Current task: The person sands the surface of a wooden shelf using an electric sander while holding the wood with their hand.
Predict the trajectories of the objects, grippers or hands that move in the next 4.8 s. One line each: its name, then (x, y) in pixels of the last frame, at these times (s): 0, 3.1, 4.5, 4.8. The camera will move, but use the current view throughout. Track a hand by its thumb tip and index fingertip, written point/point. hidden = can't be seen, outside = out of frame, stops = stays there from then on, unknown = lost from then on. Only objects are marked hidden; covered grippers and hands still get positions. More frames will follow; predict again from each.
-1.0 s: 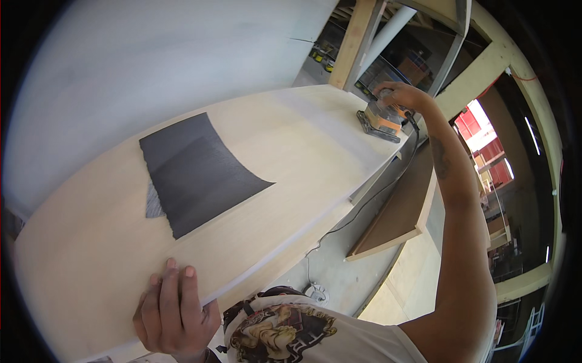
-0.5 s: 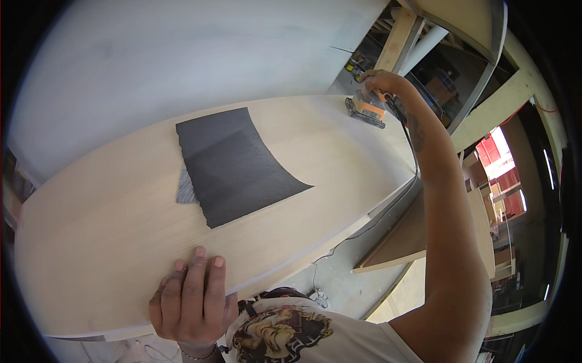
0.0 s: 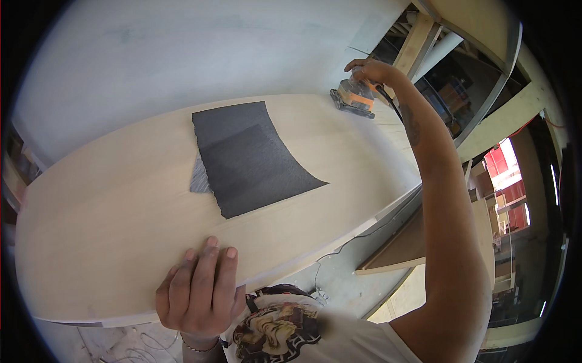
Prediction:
orange and grey electric sander: (355, 95) hidden (410, 189) (411, 189)
left hand: (221, 278)/(228, 249) (228, 347)/(213, 340) outside outside
right hand: (356, 81)/(347, 72) (403, 156)/(394, 121) (413, 187)/(411, 148) (413, 188)/(411, 148)

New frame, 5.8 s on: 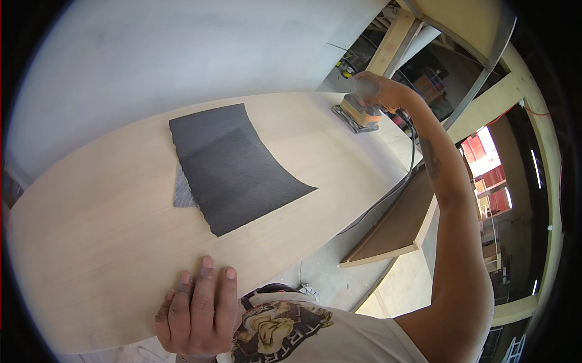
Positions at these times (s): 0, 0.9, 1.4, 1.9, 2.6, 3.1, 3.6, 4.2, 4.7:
orange and grey electric sander: (359, 111) (360, 109) (353, 102) (356, 103) (369, 111) (370, 110) (373, 109) (371, 103) (366, 102)
left hand: (218, 290)/(223, 271) (221, 345)/(221, 323) (272, 356)/(277, 341) (250, 340)/(257, 324) (162, 293)/(165, 279) (137, 216)/(143, 195) (153, 214)/(159, 204) (159, 259)/(160, 244) outside/(233, 343)
right hand: (361, 105)/(356, 78) (364, 102)/(355, 70) (354, 96)/(348, 70) (356, 99)/(350, 72) (374, 106)/(365, 77) (376, 105)/(368, 76) (380, 105)/(369, 73) (380, 98)/(367, 64) (372, 95)/(362, 63)

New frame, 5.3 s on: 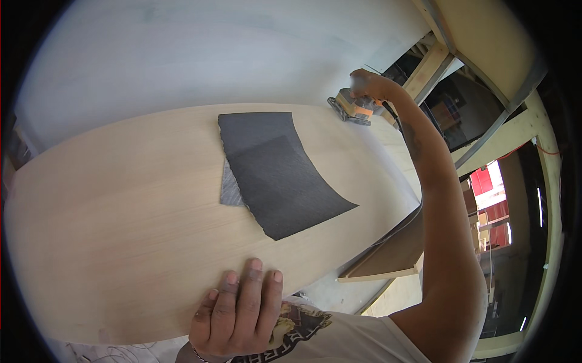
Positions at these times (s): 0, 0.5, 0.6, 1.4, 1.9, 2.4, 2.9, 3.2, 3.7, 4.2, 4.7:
orange and grey electric sander: (354, 104) (353, 103) (353, 102) (354, 102) (379, 126) (386, 130) (393, 141) (385, 127) (357, 103) stops
left hand: (266, 290)/(270, 275) (267, 303)/(273, 286) (265, 306)/(273, 288) (251, 254)/(256, 244) (224, 215)/(231, 203) (217, 205)/(223, 193) (213, 196)/(221, 184) (209, 206)/(217, 192) (218, 224)/(224, 210) (255, 303)/(260, 283) (226, 236)/(229, 225)
right hand: (352, 97)/(351, 76) (351, 94)/(351, 74) (351, 94)/(351, 74) (354, 93)/(351, 70) (386, 121)/(383, 95) (393, 126)/(388, 98) (402, 139)/(397, 106) (394, 125)/(387, 93) (359, 96)/(357, 72) stops

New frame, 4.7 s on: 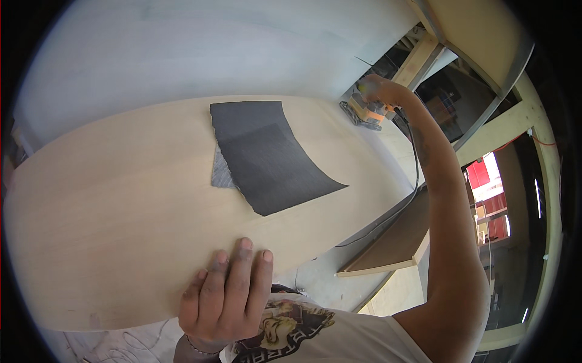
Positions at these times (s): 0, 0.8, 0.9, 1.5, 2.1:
left hand: (257, 265)/(260, 255) (204, 155)/(210, 148) (203, 152)/(210, 144) (201, 143)/(205, 134) (199, 270)/(202, 252)
right hand: (365, 101)/(364, 81) (375, 108)/(373, 87) (376, 109)/(374, 87) (377, 105)/(372, 81) (369, 95)/(365, 68)

